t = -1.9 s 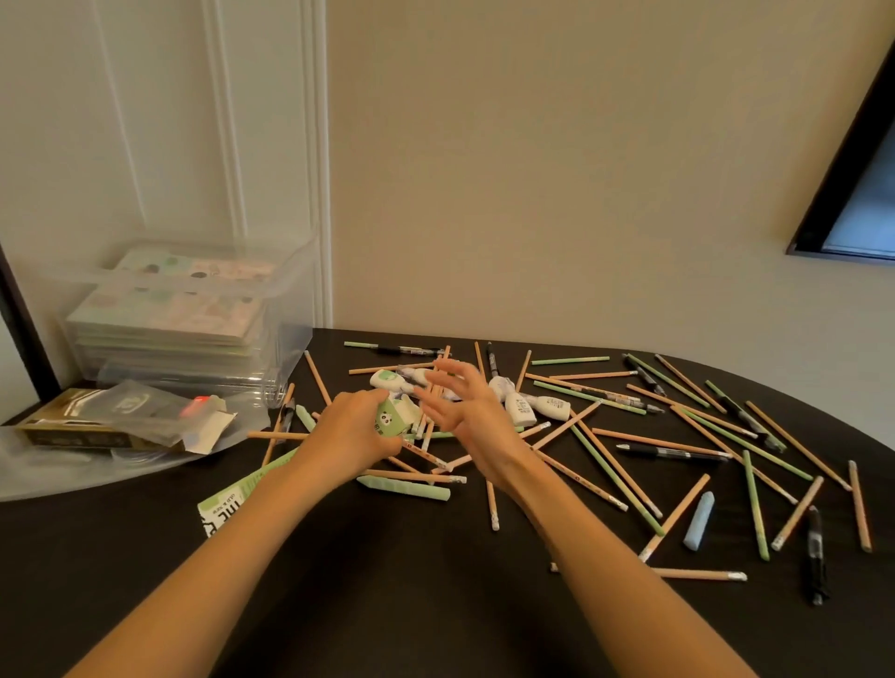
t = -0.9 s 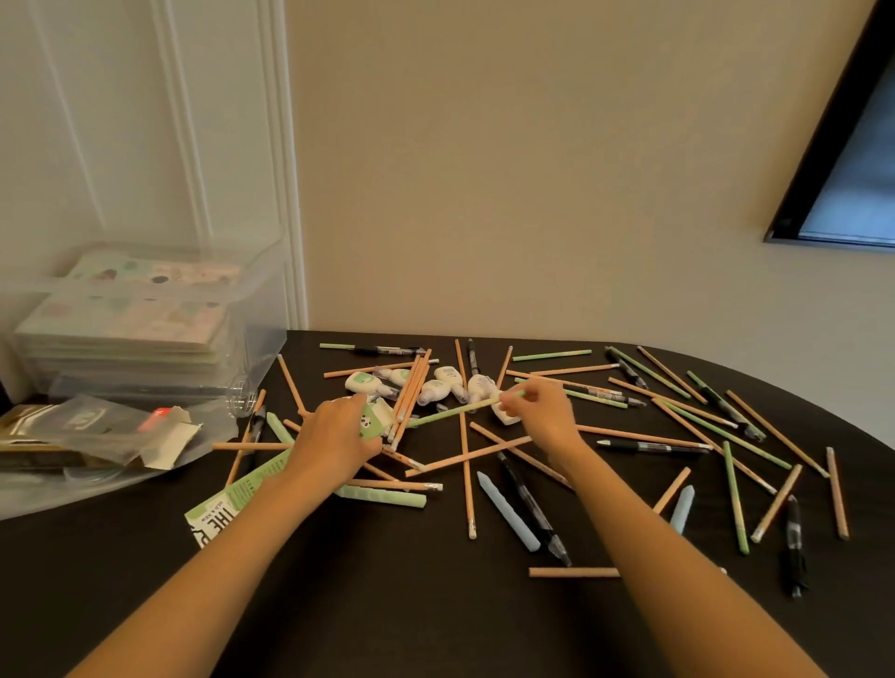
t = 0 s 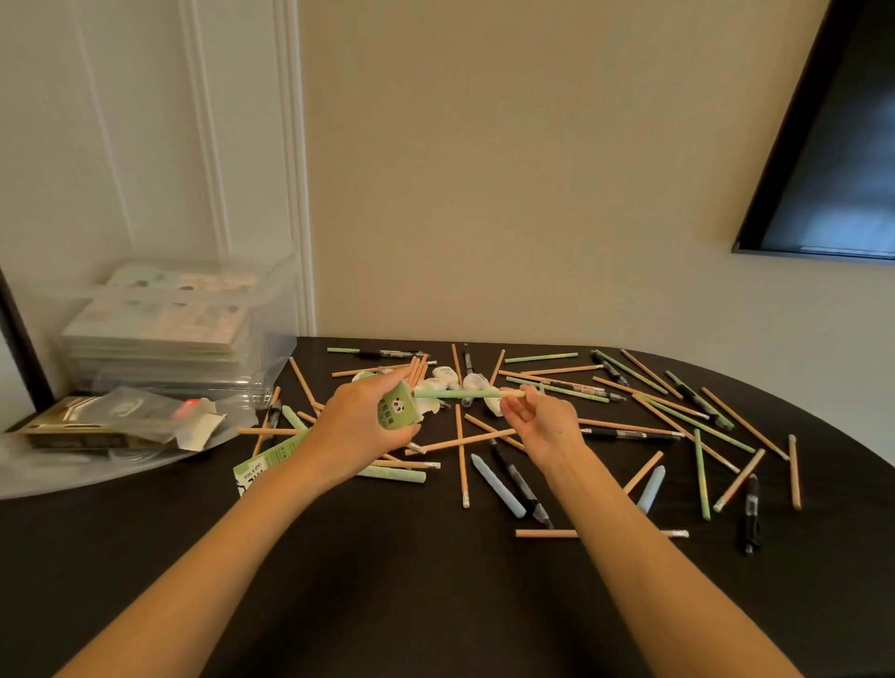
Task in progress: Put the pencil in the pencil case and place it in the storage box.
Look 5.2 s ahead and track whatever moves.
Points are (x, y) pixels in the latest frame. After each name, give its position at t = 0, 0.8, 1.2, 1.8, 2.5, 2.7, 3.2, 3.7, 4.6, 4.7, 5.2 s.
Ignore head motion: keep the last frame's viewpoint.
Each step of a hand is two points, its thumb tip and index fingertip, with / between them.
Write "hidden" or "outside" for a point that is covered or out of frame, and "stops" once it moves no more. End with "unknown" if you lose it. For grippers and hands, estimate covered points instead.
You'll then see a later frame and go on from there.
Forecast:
green cardboard pencil box: (322, 440) (352, 453) (406, 453) (430, 458) (417, 452) (427, 454) (436, 453) (463, 434) (572, 411) (586, 407) (584, 392)
green pencil: (575, 456) (575, 456) (577, 458) (603, 435) (569, 414) (542, 415) hidden hidden hidden hidden hidden
bunch of green pencils: (702, 475) (702, 475) (702, 475) (702, 475) (702, 475) (702, 475) (702, 475) (702, 475) (700, 478) (705, 478) (701, 395)
left hand: (422, 419)/(414, 352) (449, 422)/(436, 381) (496, 430)/(485, 381) (512, 438)/(497, 394) (506, 436)/(498, 389) (521, 444)/(513, 392) (520, 416)/(503, 373) (539, 400)/(533, 358) (641, 391)/(626, 355) (654, 390)/(638, 355) (645, 380)/(629, 348)
right hand: (518, 391)/(512, 386) (466, 423)/(439, 396) (586, 460)/(592, 456) (634, 414)/(623, 416) (626, 392)/(601, 398) (572, 388)/(548, 399) (525, 414)/(500, 401) (518, 417)/(498, 415) (683, 461)/(703, 449) (686, 462)/(702, 446) (697, 422)/(697, 413)

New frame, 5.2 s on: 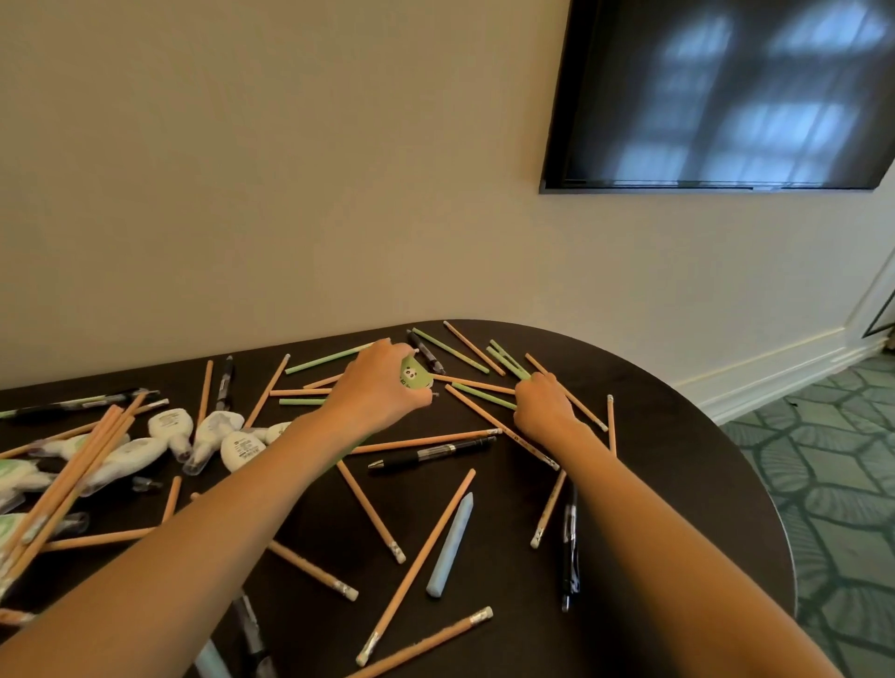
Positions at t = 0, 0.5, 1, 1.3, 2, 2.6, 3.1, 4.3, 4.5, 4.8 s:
green cardboard pencil box: (361, 417) (321, 414) outside outside outside outside outside (80, 519) (122, 481) (143, 446)
bunch of green pencils: (517, 373) (464, 374) (117, 528) outside outside outside outside hidden hidden hidden
left hand: (435, 385)/(417, 339) (399, 375)/(379, 324) (99, 495)/(79, 409) outside outside outside outside (195, 455)/(179, 446) (230, 412)/(215, 396) (242, 389)/(232, 376)
right hand: (516, 407)/(518, 393) (455, 370)/(450, 365) (187, 461)/(164, 469) (11, 537)/outside (92, 497)/(65, 499) (79, 504)/(39, 450) (12, 533)/outside (252, 440)/(198, 404) (335, 398)/(327, 388) (357, 399)/(356, 383)

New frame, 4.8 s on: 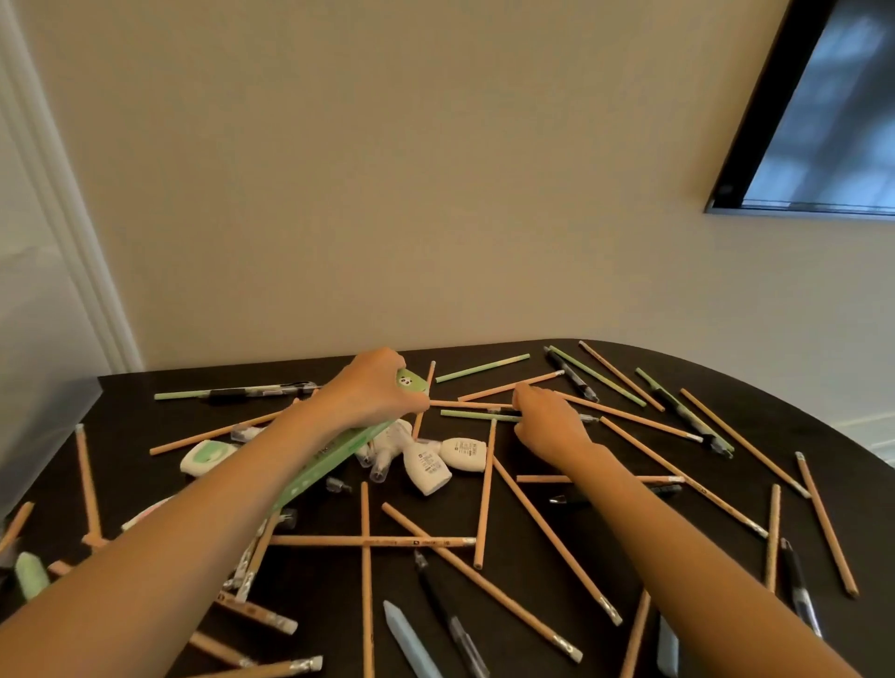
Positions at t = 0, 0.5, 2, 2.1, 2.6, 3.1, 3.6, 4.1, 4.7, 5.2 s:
green cardboard pencil box: (338, 449) (344, 425) (188, 534) (130, 588) outside (69, 674) (43, 654) outside outside outside
bunch of green pencils: (503, 417) (497, 406) (405, 375) (358, 430) (301, 512) (309, 515) (295, 468) (315, 508) (324, 523) (281, 553)
left hand: (429, 402)/(417, 386) (431, 376)/(410, 373) (329, 429)/(312, 399) (294, 460)/(266, 400) (208, 571)/(189, 459) (238, 535)/(221, 430) (222, 576)/(203, 418) (235, 610)/(259, 446) (293, 579)/(259, 434) (277, 579)/(223, 433)
right hand: (516, 420)/(512, 402) (505, 406)/(502, 394) (399, 363)/(397, 351) (355, 416)/(356, 400) (300, 512)/(310, 458) (306, 481)/(309, 444) (330, 497)/(329, 482) (393, 494)/(357, 440) (362, 523)/(325, 448) (329, 557)/(287, 433)

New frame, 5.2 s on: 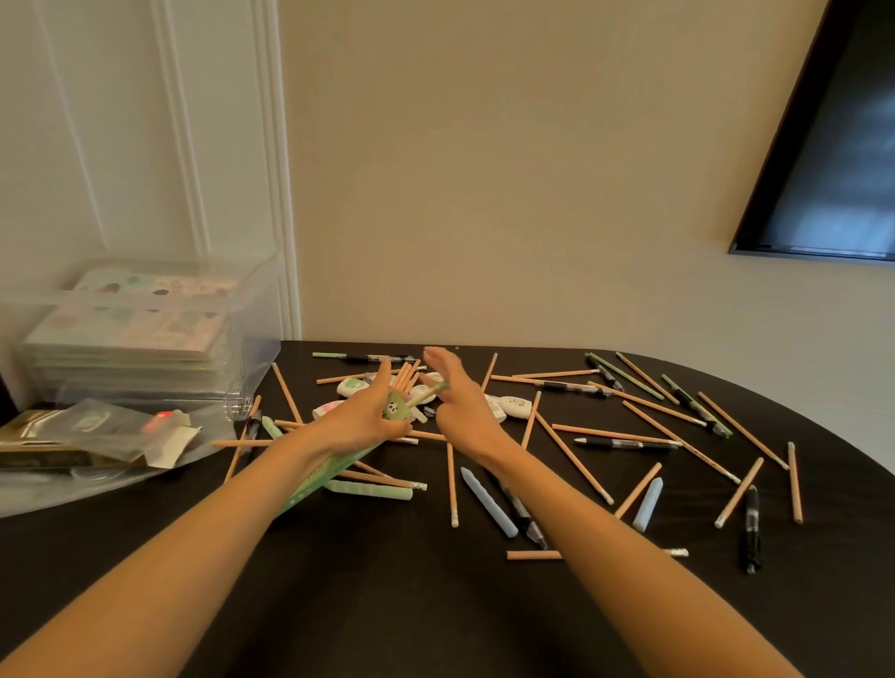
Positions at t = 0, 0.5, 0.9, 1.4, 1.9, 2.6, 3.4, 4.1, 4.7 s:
green cardboard pencil box: (333, 460) (308, 458) (302, 408) (300, 372) (295, 374) (319, 427) (338, 450) (357, 411) (375, 414)
green pencil: (348, 356) (348, 356) (348, 356) (348, 356) (362, 331) (418, 370) (441, 406) (481, 391) (514, 387)
left hand: (413, 425)/(387, 352) (387, 403)/(353, 337) (349, 330)/(338, 323) (345, 309)/(331, 301) (342, 310)/(325, 298) (392, 361)/(374, 333) (416, 458)/(416, 398) (409, 420)/(417, 362) (413, 429)/(422, 367)
right hand: (441, 417)/(423, 351) (429, 411)/(397, 384) (409, 362)/(404, 356) (380, 346)/(379, 348) (375, 345)/(379, 345) (417, 377)/(413, 376) (420, 417)/(429, 429) (498, 396)/(483, 383) (485, 393)/(469, 369)

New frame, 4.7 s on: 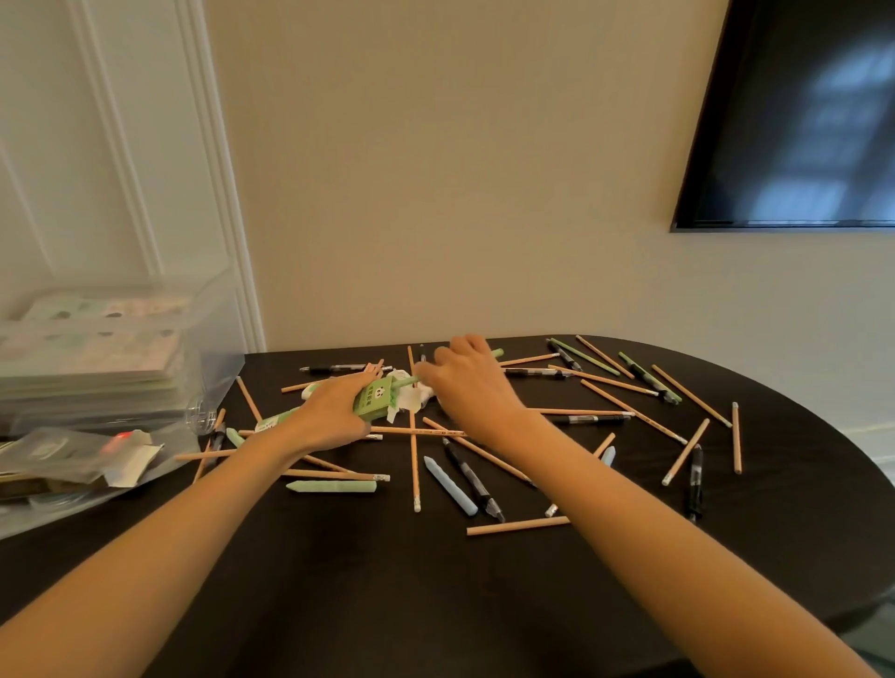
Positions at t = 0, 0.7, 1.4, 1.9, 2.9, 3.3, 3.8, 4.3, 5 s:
green cardboard pencil box: (333, 412) (340, 406) (415, 400) (516, 349) (512, 345) (493, 345) (415, 393) (387, 401) (326, 393)
pair of green pencils: (586, 356) (586, 356) (586, 356) (586, 356) (586, 357) (586, 334) (514, 359) (503, 389) (428, 352)
left hand: (371, 423)/(377, 363) (382, 418)/(383, 366) (457, 398)/(456, 373) (550, 345)/(546, 326) (541, 340)/(533, 321) (526, 340)/(518, 321) (457, 371)/(443, 334) (432, 381)/(419, 346) (366, 389)/(374, 346)
right hand: (434, 381)/(418, 360) (432, 367)/(416, 353) (506, 395)/(476, 362) (657, 360)/(654, 365) (590, 356)/(594, 350) (588, 339)/(595, 344) (501, 358)/(501, 370) (486, 411)/(487, 411) (476, 365)/(453, 353)

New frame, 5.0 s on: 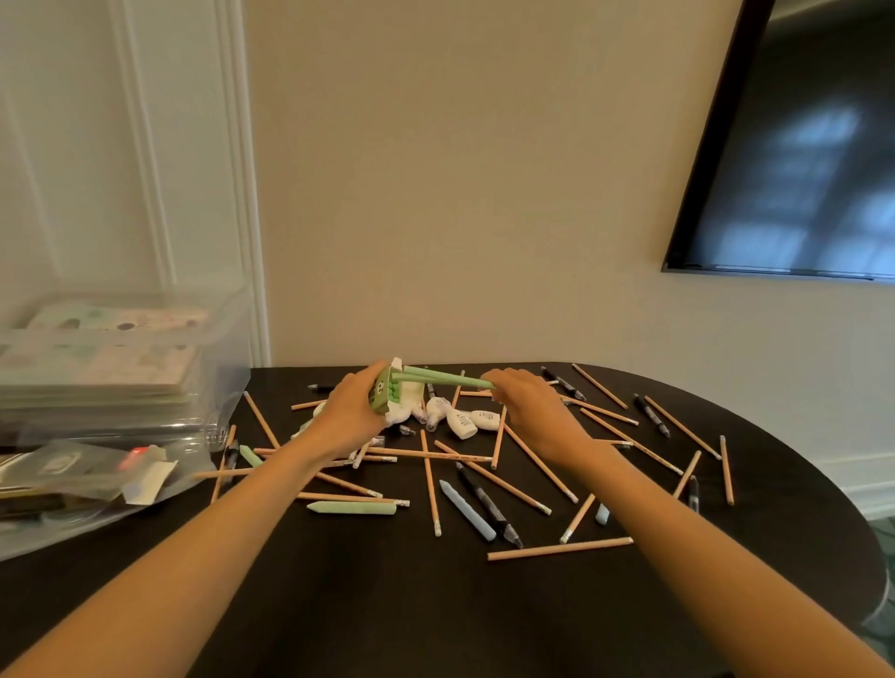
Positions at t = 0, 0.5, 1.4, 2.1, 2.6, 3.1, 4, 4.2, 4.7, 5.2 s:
green cardboard pencil box: (357, 417) (333, 437) (343, 449) (375, 439) (359, 473) (389, 462) (401, 453) stops
pair of green pencils: (450, 379) (453, 376) (426, 375) hidden hidden hidden hidden hidden hidden hidden
left hand: (396, 414)/(404, 372) (378, 426)/(405, 382) (403, 425)/(408, 405) (407, 407)/(417, 389) (392, 400)/(390, 386) (403, 397)/(386, 376) (400, 403)/(393, 376) (400, 400)/(397, 376) (398, 399)/(388, 384) (400, 397)/(387, 381)
right hand: (499, 395)/(477, 382) (508, 382)/(475, 356) (454, 364)/(436, 333) (453, 370)/(432, 322) (361, 479)/(349, 451) (380, 478)/(352, 454) (423, 379)/(393, 389) (416, 378)/(398, 386) (411, 369)/(396, 373) (408, 371)/(392, 369)

